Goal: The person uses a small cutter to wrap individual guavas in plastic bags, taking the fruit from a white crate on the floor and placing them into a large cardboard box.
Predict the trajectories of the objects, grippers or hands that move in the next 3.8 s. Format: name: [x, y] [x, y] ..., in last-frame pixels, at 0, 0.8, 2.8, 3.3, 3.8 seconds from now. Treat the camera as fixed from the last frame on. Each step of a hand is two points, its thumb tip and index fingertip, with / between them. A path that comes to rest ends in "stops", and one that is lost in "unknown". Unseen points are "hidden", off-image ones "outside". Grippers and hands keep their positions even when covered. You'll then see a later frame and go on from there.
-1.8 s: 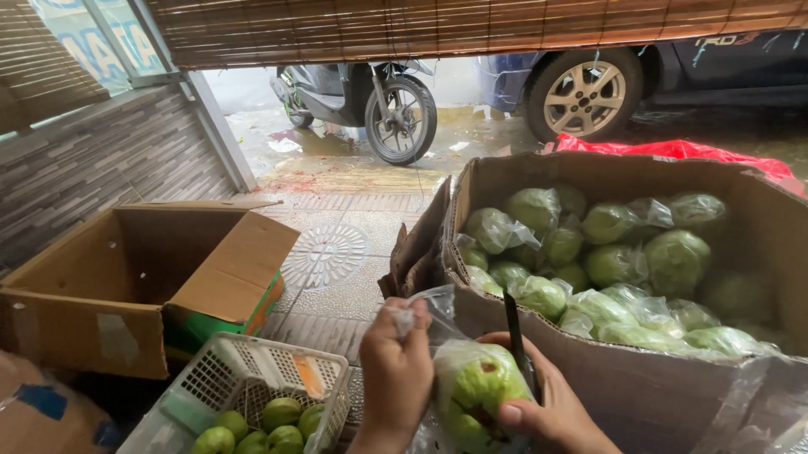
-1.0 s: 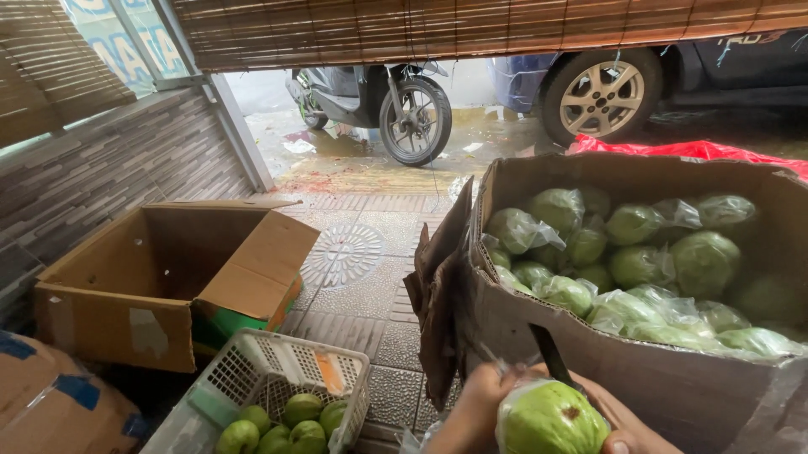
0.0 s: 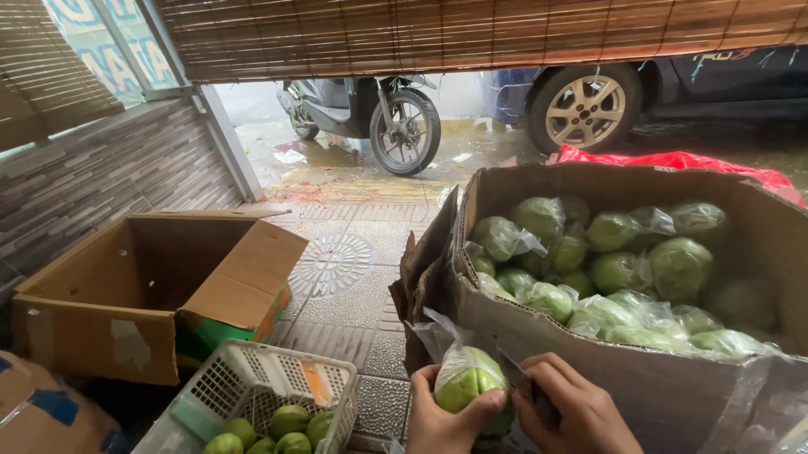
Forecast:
small cutter knife: [528, 386] [608, 399] hidden hidden [584, 397]
green guava with brown spot: [471, 388] [451, 450] [300, 401] stops
clear plastic bag: [444, 343] [537, 428] hidden hidden hidden
left hand: [498, 396]/[452, 373] [408, 442]/[469, 423] [322, 400]/[281, 390] [292, 426]/[279, 396] [390, 254]/[385, 231]
right hand: [517, 393]/[530, 395] [571, 403]/[585, 409] unknown

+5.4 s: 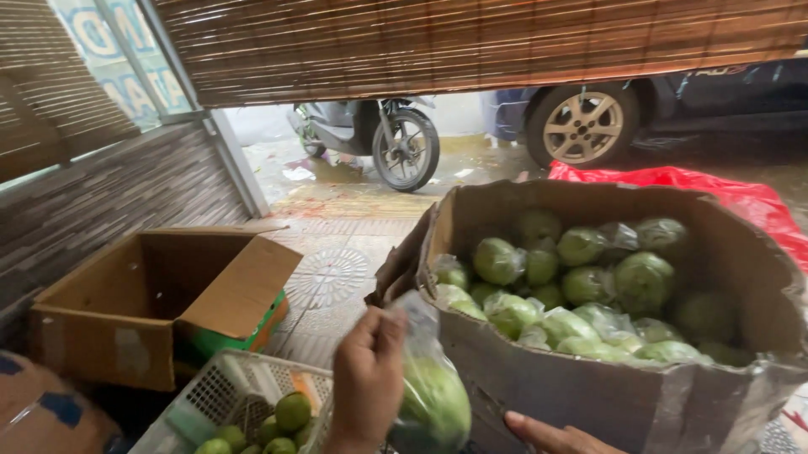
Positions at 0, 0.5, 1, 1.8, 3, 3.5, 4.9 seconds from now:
small cutter knife: hidden [515, 435] [494, 388] [484, 397] [495, 381] hidden [462, 352]
green guava: [432, 401] [470, 432] [464, 425] [445, 403] [454, 412] [438, 398] [453, 410]
clear plastic bag: [419, 343] [472, 377] [466, 370] [449, 361] [454, 358] [426, 352] [401, 372]
left hand: [399, 318]/[404, 346] [459, 367]/[446, 383] [454, 358]/[448, 375] [434, 345]/[425, 379] [434, 322]/[439, 354] [405, 300]/[419, 317] [349, 305]/[382, 325]
right hand: outside/[519, 412] outside/[507, 372] [493, 418]/[492, 340] [460, 430]/[452, 392] [467, 404]/[464, 402] [489, 437]/outside [471, 423]/[427, 380]

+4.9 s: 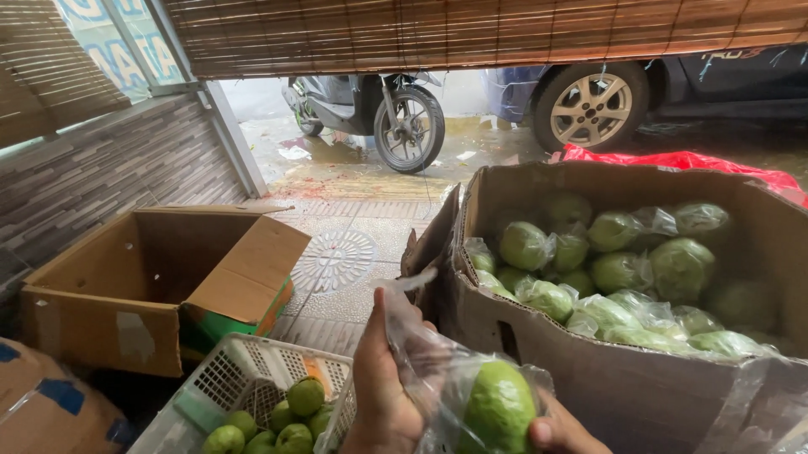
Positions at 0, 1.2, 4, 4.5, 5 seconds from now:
small cutter knife: [510, 346] [609, 362] hidden hidden [713, 377]
green guava: [496, 406] [514, 399] hidden hidden hidden
clear plastic bag: [442, 366] [500, 344] hidden hidden hidden
left hand: [379, 294]/[413, 315] [550, 446]/[517, 381] [191, 450]/[182, 449] [515, 226]/[519, 211] [526, 257]/[533, 245]
right hand: [535, 424]/[465, 373] [563, 374]/[576, 379] unknown

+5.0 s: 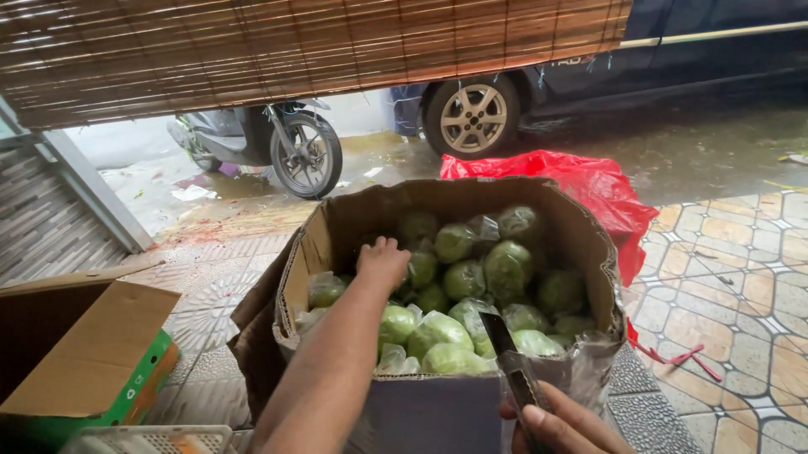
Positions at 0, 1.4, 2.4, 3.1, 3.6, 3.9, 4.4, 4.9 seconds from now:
small cutter knife: [515, 372] hidden hidden outside [407, 432] [421, 415] [387, 436] [390, 442]
green guava: hidden outside hidden outside [323, 431] [293, 444] outside outside
clear plastic bag: hidden [266, 438] outside [309, 440] [299, 382] [285, 382] [294, 409] [310, 416]
left hand: [390, 278]/[399, 264] [262, 423]/[258, 429] outside [296, 421]/[294, 446] [252, 357]/[268, 370] [260, 355]/[276, 368] [295, 387]/[289, 403] [306, 391]/[301, 404]

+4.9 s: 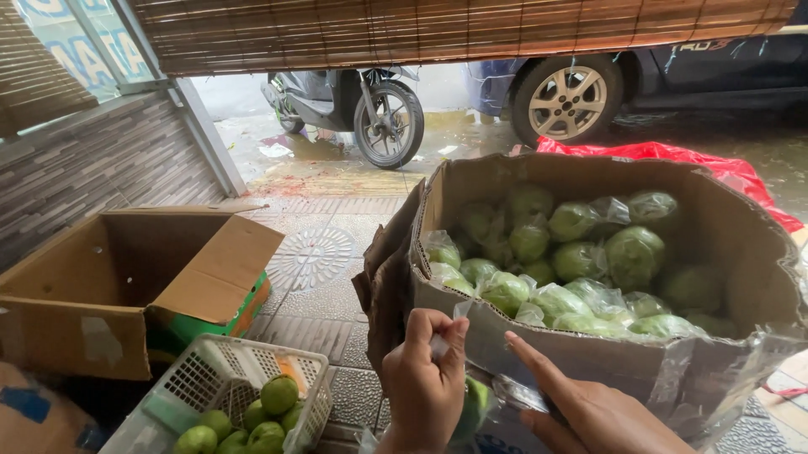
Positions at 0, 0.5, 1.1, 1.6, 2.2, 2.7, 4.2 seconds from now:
small cutter knife: [515, 392] [513, 390] [503, 362] [520, 350] [619, 250] [560, 357] [560, 344]
green guava: [470, 407] [485, 412] [475, 401] [496, 392] [529, 427] [505, 406] [514, 387]
clear plastic bag: [465, 347] [478, 341] [466, 340] [481, 337] [520, 350] [490, 342] [451, 357]
left hand: [460, 325]/[448, 336] [484, 337]/[469, 346] [436, 317]/[437, 342] [486, 345]/[471, 363] [503, 329]/[488, 353] [460, 341]/[451, 362] [447, 340]/[459, 346]
right hand: [526, 417]/[508, 335] [527, 413]/[508, 335] [504, 388]/[502, 317] [520, 377]/[529, 297] [616, 262]/[615, 224] [519, 388]/[520, 351] [542, 420]/[513, 331]

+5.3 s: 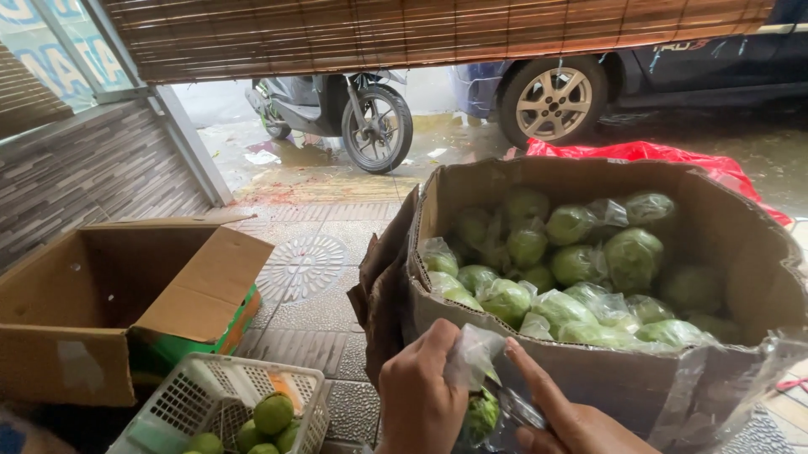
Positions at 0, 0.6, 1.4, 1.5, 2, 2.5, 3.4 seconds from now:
small cutter knife: [518, 406] [538, 355] [534, 370] [530, 371] [568, 381] [543, 389] [513, 398]
green guava: [477, 414] [493, 407] [505, 412] [502, 417] [550, 431] [502, 403] [444, 416]
clear plastic bag: [475, 359] [466, 348] [429, 365] [417, 377] [462, 392] [506, 335] hidden
left hand: [462, 344]/[453, 356] [449, 339]/[454, 350] [434, 346]/[452, 367] [408, 347]/[425, 371] [437, 335]/[449, 340] [483, 389]/[516, 379] [445, 452]/[428, 360]
right hand: [519, 426]/[510, 340] [531, 378]/[534, 304] [515, 430]/[489, 375] [529, 428]/[488, 383] [566, 452]/[522, 369] [534, 357]/[501, 351] [508, 424]/[497, 401]

